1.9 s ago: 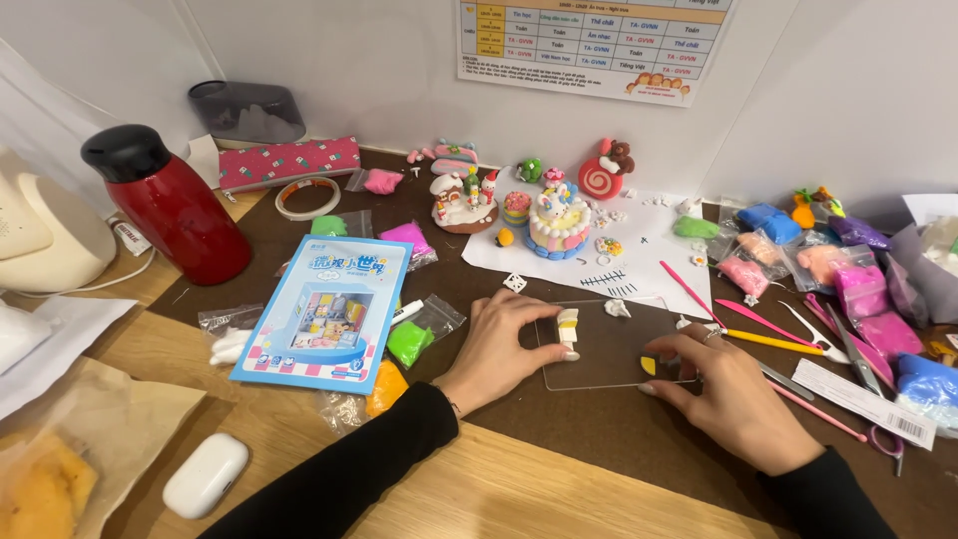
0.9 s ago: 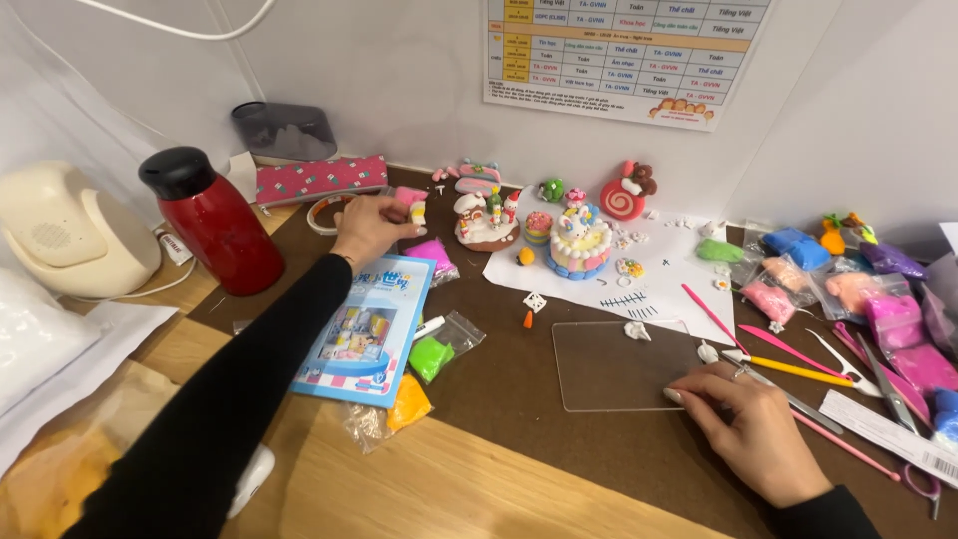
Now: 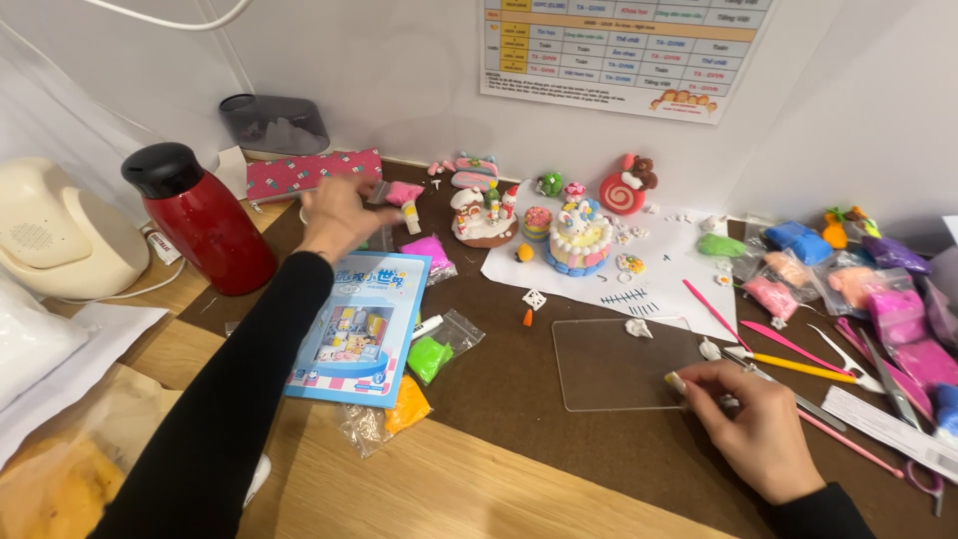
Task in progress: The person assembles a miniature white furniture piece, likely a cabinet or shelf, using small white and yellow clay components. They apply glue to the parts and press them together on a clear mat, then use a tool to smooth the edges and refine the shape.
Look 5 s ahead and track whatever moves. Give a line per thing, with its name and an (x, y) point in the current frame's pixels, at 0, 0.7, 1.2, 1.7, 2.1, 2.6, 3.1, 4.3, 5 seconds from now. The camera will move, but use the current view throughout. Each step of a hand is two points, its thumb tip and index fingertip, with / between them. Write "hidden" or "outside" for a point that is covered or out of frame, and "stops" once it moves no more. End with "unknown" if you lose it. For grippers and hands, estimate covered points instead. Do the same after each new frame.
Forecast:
small yellow clay wedge: (672, 380) hidden hidden (468, 276) stops
small glue tube: hidden hidden (720, 371) (682, 368) (646, 365) (637, 370) (654, 372) (521, 323) (516, 326)
orange glue cap: (528, 317) (528, 317) (528, 317) (567, 322) (607, 327) (615, 348) (616, 351) (494, 313) (487, 308)
left hand: (407, 214)/(379, 184) (628, 396)/(636, 377) (468, 288)/(472, 279) (530, 314)/(526, 319) (611, 317)/(611, 318) (619, 338)/(620, 336) (624, 326)/(602, 370) (495, 306)/(481, 307) (650, 343)/(651, 345)
right hand: (681, 390)/(681, 385) (631, 381)/(648, 364) (737, 392)/(751, 380) (725, 368)/(741, 375) (641, 378)/(646, 360) (633, 381)/(639, 362) (639, 377)/(651, 333) (647, 337)/(650, 322) (640, 359)/(645, 305)

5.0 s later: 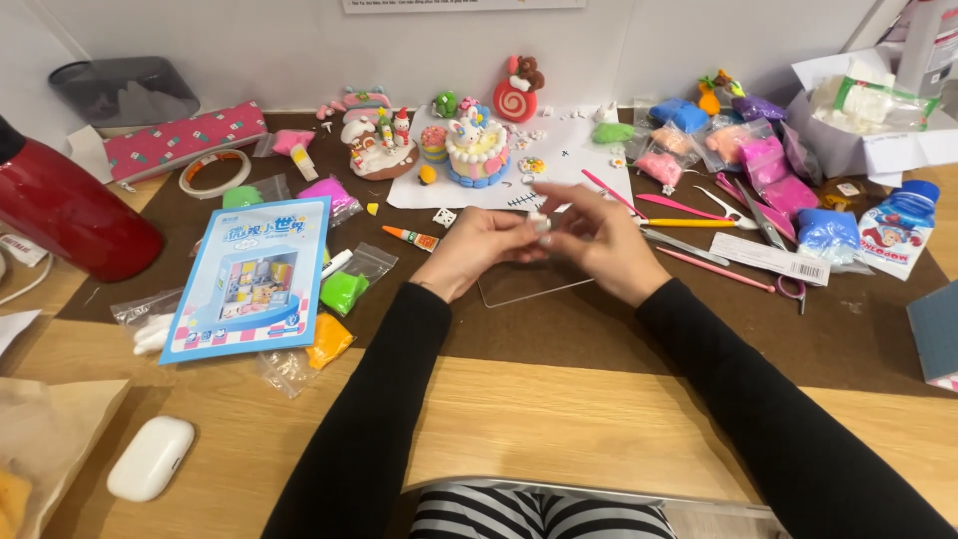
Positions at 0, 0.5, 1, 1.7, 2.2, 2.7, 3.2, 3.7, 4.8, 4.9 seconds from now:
white clay lump: (539, 223) (549, 222) (546, 213) (549, 215) (537, 226) (550, 229) (533, 198) (558, 213) (546, 228) (545, 224)
left hand: (546, 226)/(550, 230) (558, 198)/(574, 231) (551, 212)/(553, 226) (553, 200)/(562, 223) (539, 202)/(552, 232) (558, 223)/(549, 248) (530, 198)/(526, 218) (558, 204)/(558, 220) (558, 210)/(550, 231) (554, 203)/(546, 221)
right hand: (538, 242)/(533, 189) (548, 229)/(554, 226) (543, 224)/(540, 203) (552, 232)/(543, 212) (538, 231)/(537, 220) (541, 239)/(548, 251) (568, 208)/(561, 203) (552, 227)/(546, 202) (551, 230)/(550, 226) (561, 228)/(554, 223)

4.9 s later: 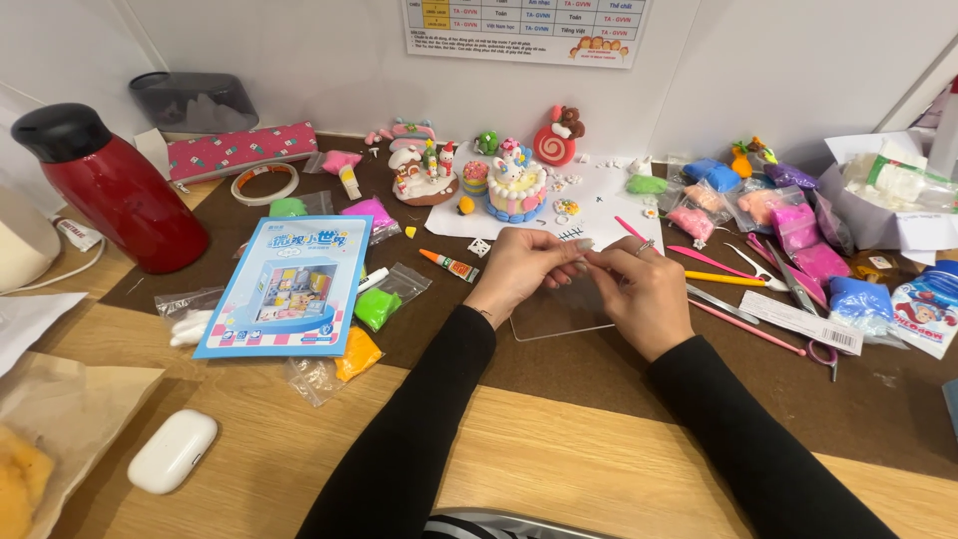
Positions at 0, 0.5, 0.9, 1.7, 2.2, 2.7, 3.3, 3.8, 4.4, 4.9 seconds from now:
white clay lump: (581, 260) (588, 253) (593, 248) (597, 244) (598, 252) (583, 247) (589, 262) (573, 237) (596, 247) (590, 248)
left hand: (591, 241)/(580, 258) (626, 246)/(636, 237) (594, 227)/(606, 248) (595, 228)/(604, 251) (601, 240)/(607, 262) (579, 237)/(580, 249) (588, 259)/(583, 275) (566, 225)/(572, 243) (592, 238)/(592, 254) (581, 221)/(597, 247)
right hand: (594, 267)/(588, 261) (586, 285)/(590, 289) (601, 245)/(597, 234) (602, 254)/(596, 238) (588, 258)/(592, 242) (591, 256)/(594, 241) (581, 271)/(581, 259) (604, 247)/(604, 240) (593, 256)/(600, 243) (593, 257)/(597, 246)

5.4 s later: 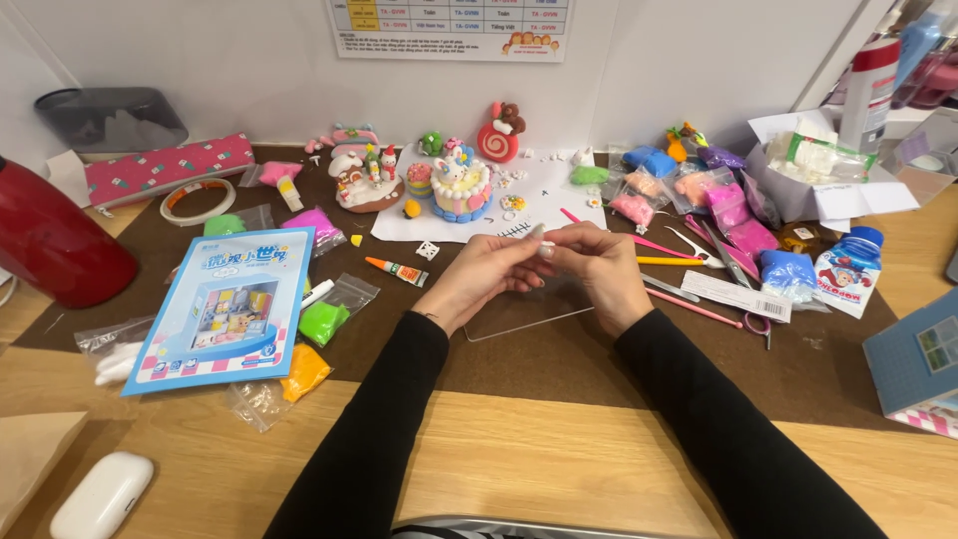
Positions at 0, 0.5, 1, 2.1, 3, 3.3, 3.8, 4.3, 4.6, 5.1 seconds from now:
white clay lump: (545, 247) (530, 255) (531, 251) (513, 232) (491, 230) hidden hidden hidden hidden (485, 241)
left hand: (546, 235)/(555, 257) (535, 234)/(529, 249) (538, 235)/(527, 235) (520, 226)/(532, 221) (489, 227)/(504, 219) (496, 230)/(513, 232) (500, 232)/(518, 236) (501, 234)/(518, 236) (502, 234)/(519, 237) (498, 244)/(504, 219)
right hand: (542, 253)/(545, 236) (525, 261)/(525, 238) (526, 260)/(530, 247) (546, 242)/(548, 253) (540, 275)/(530, 266) (522, 303)/(521, 287) (503, 308)/(511, 287) (505, 299)/(519, 272) (505, 309)/(516, 288) (510, 288)/(527, 268)

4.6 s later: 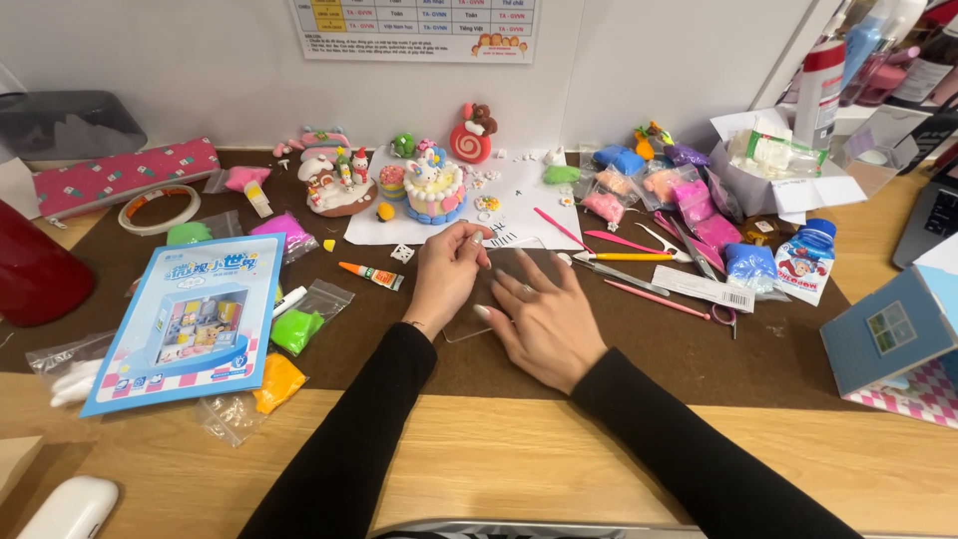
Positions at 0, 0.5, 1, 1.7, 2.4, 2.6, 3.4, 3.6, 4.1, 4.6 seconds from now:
left hand: (475, 236)/(492, 238) (471, 245)/(477, 221) (471, 237)/(476, 221) (451, 209)/(466, 239) (464, 214)/(466, 251) (467, 217)/(466, 250) (474, 217)/(472, 253) (473, 217)/(469, 251) (466, 212)/(467, 250) (465, 218)/(478, 244)
right hand: (479, 311)/(491, 289) (484, 289)/(501, 269) (483, 310)/(496, 286) (481, 307)/(494, 291) (475, 318)/(488, 286) (481, 307)/(498, 282) (471, 314)/(484, 280) (475, 319)/(487, 292) (480, 302)/(497, 273) (472, 317)/(485, 284)

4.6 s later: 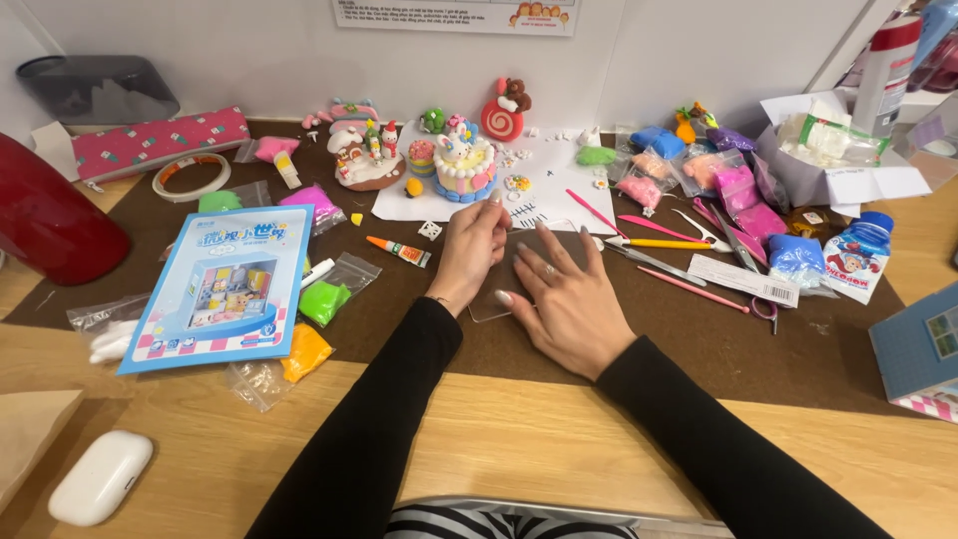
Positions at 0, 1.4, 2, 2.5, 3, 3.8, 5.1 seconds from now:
left hand: (497, 194)/(509, 222) (500, 183)/(501, 243) (499, 198)/(509, 227) (494, 195)/(513, 209) (482, 194)/(504, 213) (486, 189)/(510, 232) (492, 190)/(506, 215)
right hand: (501, 296)/(515, 263) (514, 279)/(526, 252) (499, 292)/(511, 258) (497, 300)/(508, 270) (504, 287)/(521, 259) (505, 287)/(517, 267) (598, 244)/(591, 213)

